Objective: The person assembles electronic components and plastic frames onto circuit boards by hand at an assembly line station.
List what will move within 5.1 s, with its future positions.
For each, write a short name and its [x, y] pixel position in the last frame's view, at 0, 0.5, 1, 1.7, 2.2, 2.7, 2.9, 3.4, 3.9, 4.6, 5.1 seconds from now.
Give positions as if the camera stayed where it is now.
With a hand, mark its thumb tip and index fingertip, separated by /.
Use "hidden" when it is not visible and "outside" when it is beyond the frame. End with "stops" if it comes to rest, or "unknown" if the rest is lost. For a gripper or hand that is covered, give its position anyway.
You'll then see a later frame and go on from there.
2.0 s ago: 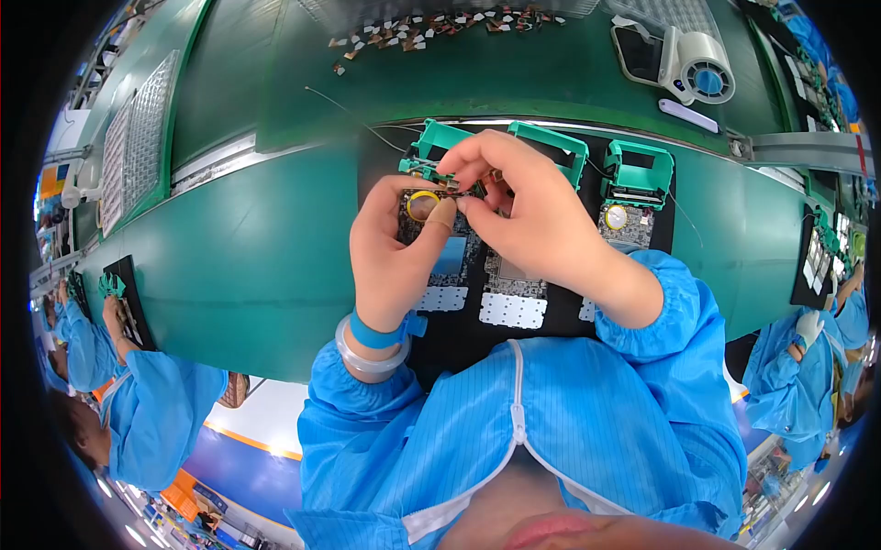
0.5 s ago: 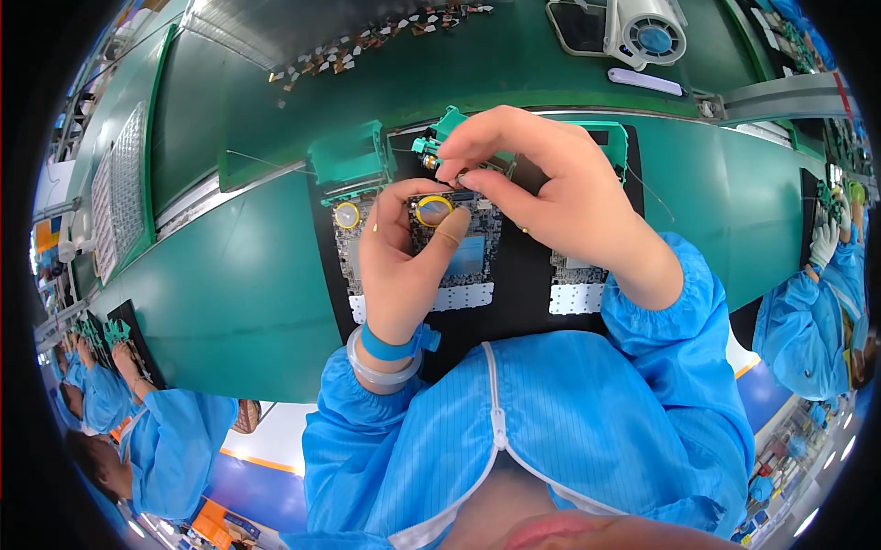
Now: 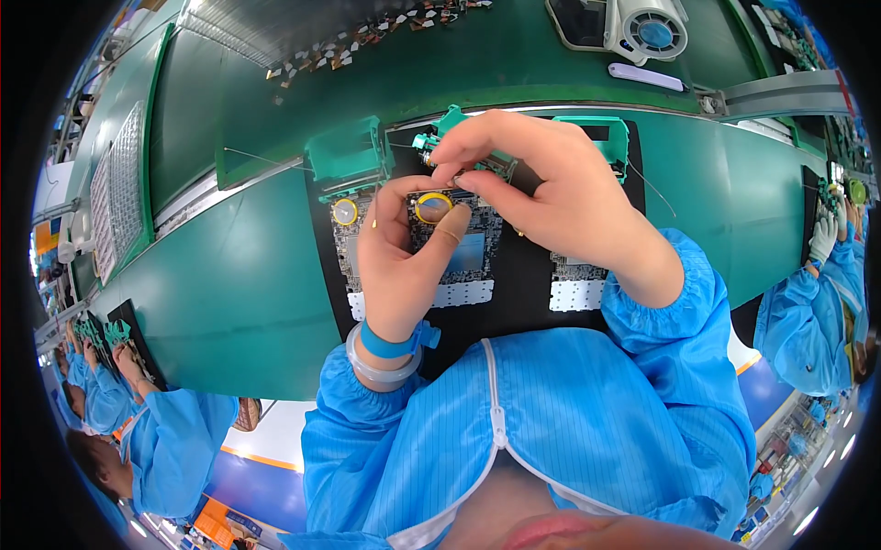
circuit board with green frame: [461, 217] [460, 218] [459, 221] [459, 221] [457, 225] [449, 223] [448, 220] [459, 215] [473, 202] stops
circuit board with green frame: [581, 254] [581, 254] [581, 254] [581, 254] [581, 254] [581, 254] [581, 254] [581, 254] [581, 254] [606, 219] [600, 213]
small flex cable: [456, 180] [454, 179] [450, 184] [449, 189] [447, 194] [438, 191] [437, 189] hidden hidden hidden hidden
small flex cable: hidden hidden hidden hidden hidden hidden hidden hidden [464, 37] [605, 150] [588, 187]
right hand: [469, 179]/[441, 153] [467, 183]/[443, 154] [479, 194]/[444, 152] [481, 189]/[450, 155] [470, 200]/[439, 171] [459, 200]/[437, 172] [459, 199]/[436, 173] [438, 73]/[428, 30] [485, 45]/[486, 35] [619, 160]/[613, 137] [599, 190]/[596, 179]

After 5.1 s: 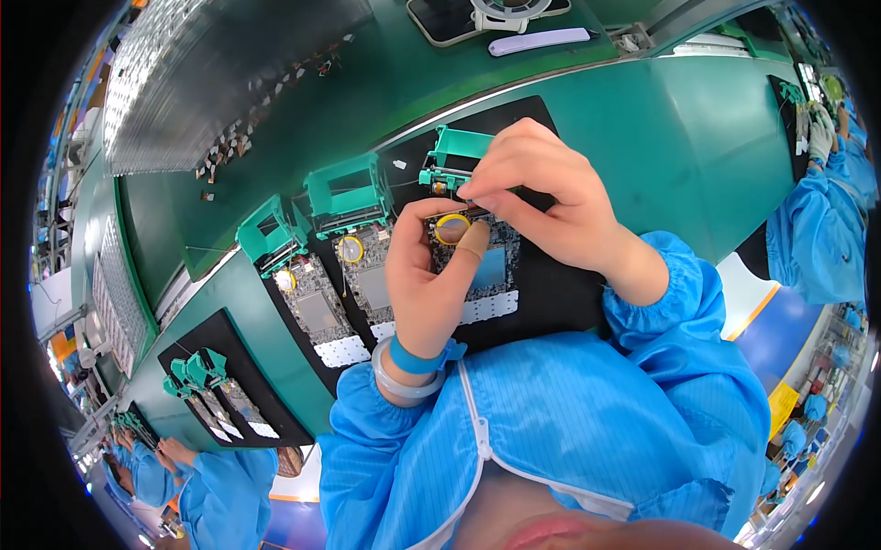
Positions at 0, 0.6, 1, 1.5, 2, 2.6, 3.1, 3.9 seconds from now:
black foam tray: [427, 268] [427, 268] [427, 268] [427, 268] [427, 268] [427, 268] [427, 268] [673, 222]
circuit board with green frame: [303, 285] [303, 285] [303, 285] [303, 285] [303, 285] [303, 285] [303, 285] [634, 195]
circuit board with green frame: [365, 253] [365, 253] [365, 253] [365, 253] [365, 253] [365, 253] [365, 253] [700, 217]
circuit board with green frame: [476, 234] [475, 233] [476, 232] [472, 237] [471, 242] [463, 243] [475, 252] [749, 226]
left hand: [483, 233]/[457, 204] [483, 233]/[458, 207] [486, 231]/[460, 204] [467, 223]/[449, 206] [479, 230]/[455, 214] [475, 233]/[446, 214] [325, 277]/[312, 254] [419, 291]/[418, 262]
right hand: [488, 198]/[474, 192] [491, 198]/[477, 191] [490, 195]/[479, 191] [497, 220]/[469, 183] [497, 223]/[478, 196] [508, 194]/[492, 147] [505, 169]/[497, 152] [600, 237]/[570, 192]

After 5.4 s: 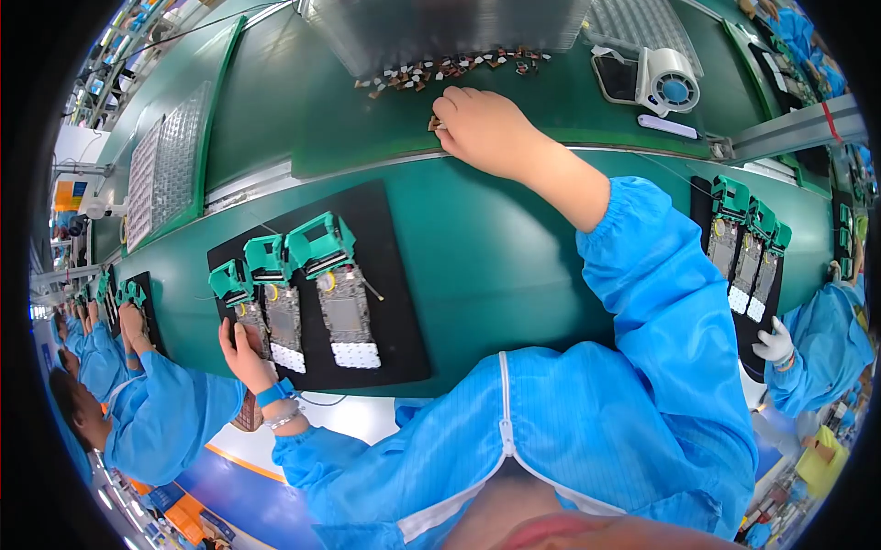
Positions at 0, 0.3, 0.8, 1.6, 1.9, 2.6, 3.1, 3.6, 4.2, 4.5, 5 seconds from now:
black foam tray: [319, 291] [322, 289] [308, 301] [259, 326] stops
circuit board with green frame: [244, 309] [244, 306] [243, 306] [215, 313] [195, 304] [177, 309] [171, 309] [164, 314] [180, 308] [130, 331] [130, 331]
circuit board with green frame: [279, 302] [284, 295] [290, 294] [293, 309] [293, 309] [293, 309] [293, 309] [293, 309] [293, 309] [293, 309] [223, 328]
circuit board with green frame: [339, 289] [350, 285] [324, 308] [238, 318] stops
small flex cable: [435, 124] [393, 145] [308, 184] [196, 256] [211, 261] [205, 288] [206, 289] [211, 291] hidden hidden hidden
small flex cable: hidden hidden hidden hidden hidden hidden hidden hidden [220, 259] [226, 266] [155, 305]
left hand: [234, 324]/[225, 318] [234, 322]/[224, 313] [221, 319]/[223, 310] [252, 300]/[238, 290] [234, 293]/[225, 272] [226, 299]/[220, 283] [225, 299]/[218, 283] [221, 297]/[215, 288] [219, 282]/[214, 269] [245, 312]/[230, 294] [204, 334]/[197, 316]
right hand: [445, 129]/[447, 117] [403, 152]/[401, 142] [303, 173]/[309, 165] [194, 244]/[196, 255] [209, 257]/[208, 249] [214, 286]/[201, 282] [215, 289]/[201, 285] [226, 298]/[200, 281] [224, 258]/[210, 244] [232, 270]/[218, 256] [162, 302]/[146, 292]

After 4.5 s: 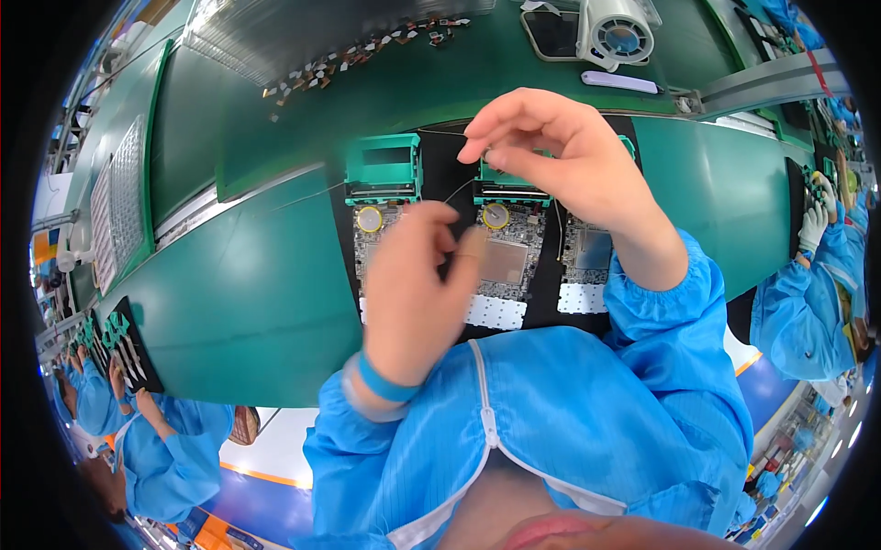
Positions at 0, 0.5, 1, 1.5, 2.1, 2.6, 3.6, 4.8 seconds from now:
circuit board with green frame: [508, 236] [443, 264] [395, 279] [398, 280] [398, 282] [399, 283] [411, 277] [399, 255]
small flex cable: [487, 151] [404, 188] [358, 248] [368, 244] [375, 237] [381, 240] hidden hidden
left hand: [467, 237]/[434, 215] [442, 268]/[411, 242] [396, 287]/[360, 237] [401, 286]/[364, 237] unknown
right hand: [499, 156]/[471, 136] [435, 177]/[388, 151] [386, 246]/[329, 244] [395, 242]/[348, 232] [403, 231]/[355, 215] [435, 262]/[339, 179] [432, 159]/[399, 100] [607, 165]/[608, 148]

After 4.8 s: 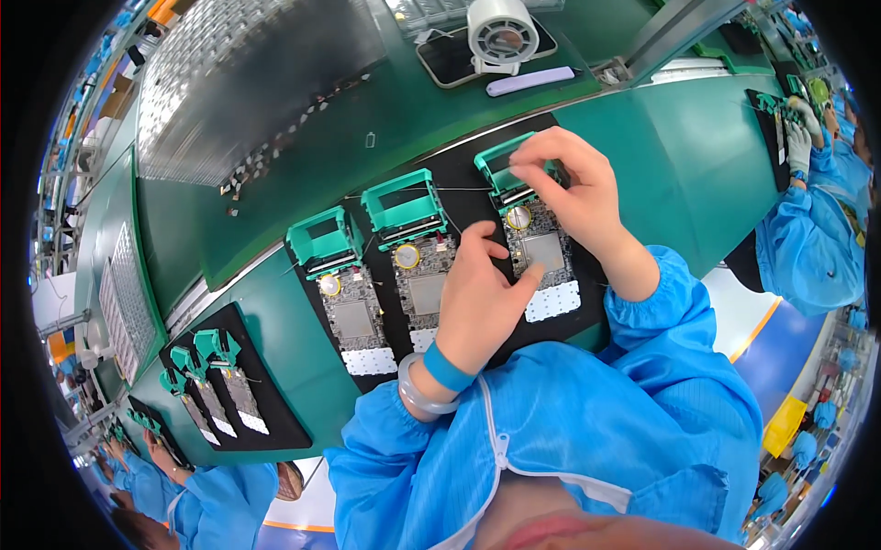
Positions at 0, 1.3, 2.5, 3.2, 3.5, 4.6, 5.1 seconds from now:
black foam tray: [452, 261] [452, 261] [452, 261] [452, 261] [452, 261] [603, 221] [664, 191]
circuit board with green frame: [344, 291] [344, 291] [344, 291] [344, 291] [344, 291] [572, 201] [645, 175]
circuit board with green frame: [420, 258] [420, 258] [420, 258] [420, 258] [420, 258] [620, 201] [681, 179]
circuit board with green frame: [534, 231] [513, 233] [511, 235] [513, 234] [517, 240] [669, 193] [709, 181]
circuit board with green frame: [234, 379] [234, 379] [234, 379] [234, 379] [234, 379] [234, 379] [249, 362]
left hand: [532, 267]/[493, 232] [519, 241]/[500, 214] [504, 234]/[489, 218] [510, 230]/[489, 215] [514, 228]/[494, 205] [425, 288]/[419, 265] [195, 407]/[189, 416]
right hand: [517, 169]/[512, 159] [530, 208]/[516, 206] [526, 234]/[505, 186] [527, 230]/[517, 197] [530, 167]/[511, 133] [545, 239]/[525, 197] [471, 135]/[451, 91]

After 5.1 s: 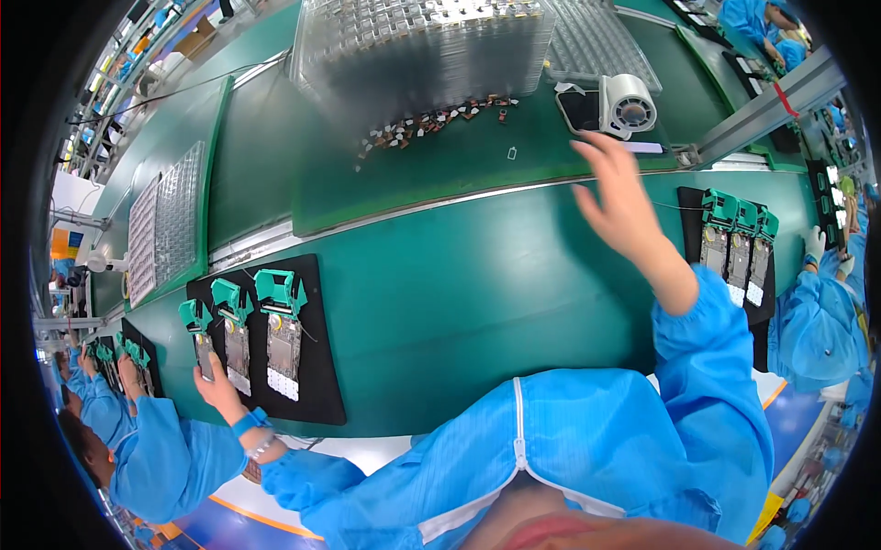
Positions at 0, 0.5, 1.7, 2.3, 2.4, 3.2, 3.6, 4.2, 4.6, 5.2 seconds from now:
black foam tray: [266, 340] [272, 333] [522, 296] stops
circuit board with green frame: [202, 341] [205, 331] [448, 297] [474, 264] [476, 260] [467, 261] [467, 259] [467, 261] stops
circuit board with green frame: [235, 335] [242, 329] [538, 277] stops
circuit board with green frame: [284, 333] [292, 328] [626, 243] stops
small flex cable: hidden [489, 109] [523, 183] [483, 200] [480, 198] [468, 232] [469, 239] stops
left hand: [206, 353]/[194, 360] [200, 343]/[196, 339] [448, 322]/[413, 297] [475, 259]/[455, 242] [477, 257]/[460, 234] [471, 266]/[459, 239] [458, 260]/[460, 242] [468, 263]/[457, 240] [474, 269]/[454, 243] [470, 265]/[450, 252]
right hand: [588, 182]/[585, 141] [492, 113]/[496, 107] [527, 165]/[519, 176] [486, 187]/[470, 193] [478, 185]/[461, 193] [474, 246]/[471, 219] [477, 251]/[463, 231] [480, 237]/[463, 228] [480, 239]/[467, 227] [488, 258]/[462, 228]

